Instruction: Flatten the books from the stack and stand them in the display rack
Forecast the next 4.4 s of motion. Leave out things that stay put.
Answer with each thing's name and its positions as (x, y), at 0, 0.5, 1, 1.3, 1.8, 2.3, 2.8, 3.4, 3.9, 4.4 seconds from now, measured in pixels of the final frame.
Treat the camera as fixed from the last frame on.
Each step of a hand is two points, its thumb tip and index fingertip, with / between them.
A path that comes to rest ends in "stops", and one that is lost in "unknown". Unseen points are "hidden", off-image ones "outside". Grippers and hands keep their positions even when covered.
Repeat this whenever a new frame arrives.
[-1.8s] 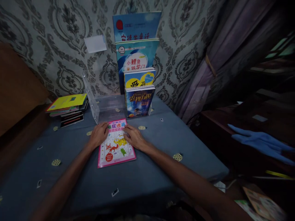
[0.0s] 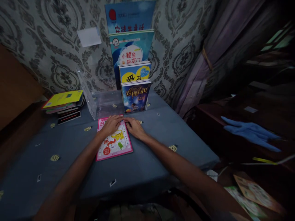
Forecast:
left hand: (120, 122)/(125, 119) (120, 127)/(126, 124) (121, 137)/(130, 135) (123, 150)/(134, 149) (124, 160)/(134, 153) (101, 170)/(113, 159) (94, 172)/(105, 161) (93, 172)/(105, 160) (92, 177)/(104, 169) (93, 174)/(104, 170)
right hand: (127, 124)/(121, 120) (127, 123)/(122, 119) (127, 124)/(122, 120) (127, 123)/(121, 120) (121, 134)/(115, 130) (119, 138)/(114, 134) (101, 161)/(93, 159) (100, 129)/(95, 128) (99, 134)/(95, 132) (102, 131)/(101, 124)

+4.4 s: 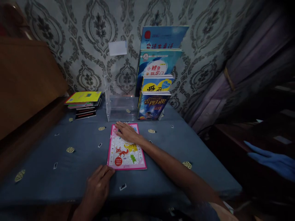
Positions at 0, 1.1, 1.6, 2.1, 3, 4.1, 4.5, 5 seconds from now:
pink children's picture book: (126, 145) (126, 145) (126, 147) (126, 146) (129, 131) (129, 159) (130, 162) (130, 162)
left hand: (105, 173)/(115, 171) (121, 156)/(124, 144) (116, 134)/(117, 127) (117, 133)/(117, 128) (117, 122)/(116, 116) (116, 173)/(123, 167) (110, 174)/(124, 167) (114, 144)/(116, 138)
right hand: (115, 132)/(115, 125) (128, 152)/(129, 137) (130, 165)/(132, 145) (130, 166)/(131, 146) (143, 138)/(143, 138) (142, 152)/(135, 149) (133, 152)/(127, 147) (133, 153)/(127, 146)

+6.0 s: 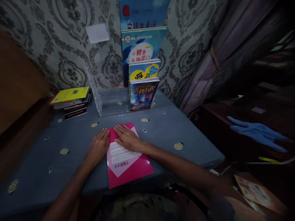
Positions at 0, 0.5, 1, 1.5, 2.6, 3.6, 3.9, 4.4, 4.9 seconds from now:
pink children's picture book: (127, 153) (127, 153) (127, 153) (127, 153) (127, 153) (124, 139) stops
left hand: (108, 138)/(111, 131) (109, 138)/(110, 131) (127, 139)/(128, 127) (133, 135)/(135, 127) (140, 157)/(145, 149) (144, 161)/(148, 148) (144, 162)/(149, 156) (149, 174)/(148, 156) (136, 179)/(134, 162)
right hand: (114, 140)/(113, 129) (129, 129)/(124, 123) (134, 118)/(128, 117) (132, 119)/(127, 120) (131, 123)/(126, 121) (130, 126)/(126, 123) (131, 126)/(126, 123) (131, 129)/(126, 124) (130, 130)/(126, 126)

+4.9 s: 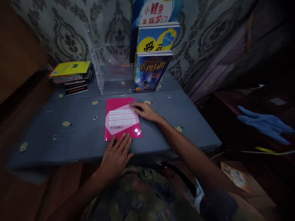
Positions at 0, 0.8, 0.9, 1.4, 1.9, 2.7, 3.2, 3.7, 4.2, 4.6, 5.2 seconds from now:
pink children's picture book: (122, 118) (122, 118) (122, 118) (122, 118) (122, 118) (128, 121) (131, 120) stops
left hand: (132, 152)/(132, 138) (118, 152)/(117, 139) (119, 152)/(118, 140) (115, 149)/(117, 142) (114, 149)/(118, 141) (113, 150)/(118, 142) (121, 149)/(126, 142) (114, 113)/(114, 106) (113, 109)/(115, 104) stops
right hand: (132, 109)/(128, 105) (133, 110)/(129, 106) (131, 111)/(127, 108) (107, 139)/(99, 132) (105, 112)/(101, 106) (112, 108)/(115, 100) (114, 110)/(112, 103) (115, 109)/(112, 103) (127, 106)/(128, 98) (134, 113)/(135, 103) (142, 136)/(138, 122)

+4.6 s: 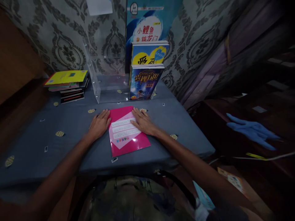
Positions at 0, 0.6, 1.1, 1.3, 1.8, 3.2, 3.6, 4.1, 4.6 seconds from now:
pink children's picture book: (127, 130) (127, 130) (127, 130) (127, 130) (126, 137) (118, 102) stops
left hand: (109, 118)/(111, 112) (109, 118)/(110, 112) (114, 122)/(117, 115) (122, 136)/(125, 125) (120, 167)/(130, 150) (114, 117)/(112, 110) (114, 114)/(112, 106) (114, 114)/(110, 105) unknown
right hand: (130, 121)/(130, 111) (139, 145)/(134, 131) (141, 155)/(136, 139) (140, 156)/(136, 139) (143, 162)/(136, 147) (133, 115)/(132, 114) (133, 114)/(134, 117) (132, 113)/(134, 115) (133, 112)/(132, 113)

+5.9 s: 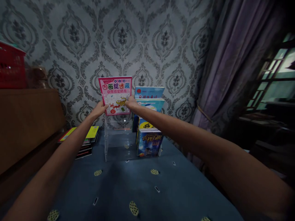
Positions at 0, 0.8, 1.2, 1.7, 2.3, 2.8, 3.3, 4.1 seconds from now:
pink children's picture book: (116, 96) (117, 104) (118, 105) (118, 104) (118, 105) (119, 105) (119, 106) (121, 103)
left hand: (110, 106)/(111, 102) (110, 108)/(111, 105) (109, 108)/(111, 104) (109, 107)/(110, 105) (110, 107)/(110, 104) (112, 108)/(113, 104) (114, 108)/(113, 105) (98, 133)/(94, 129)
right hand: (124, 103)/(126, 97) (124, 91)/(124, 87) (127, 94)/(122, 89) (131, 181)/(122, 181) (125, 198)/(116, 193) (124, 194)/(118, 191) stops

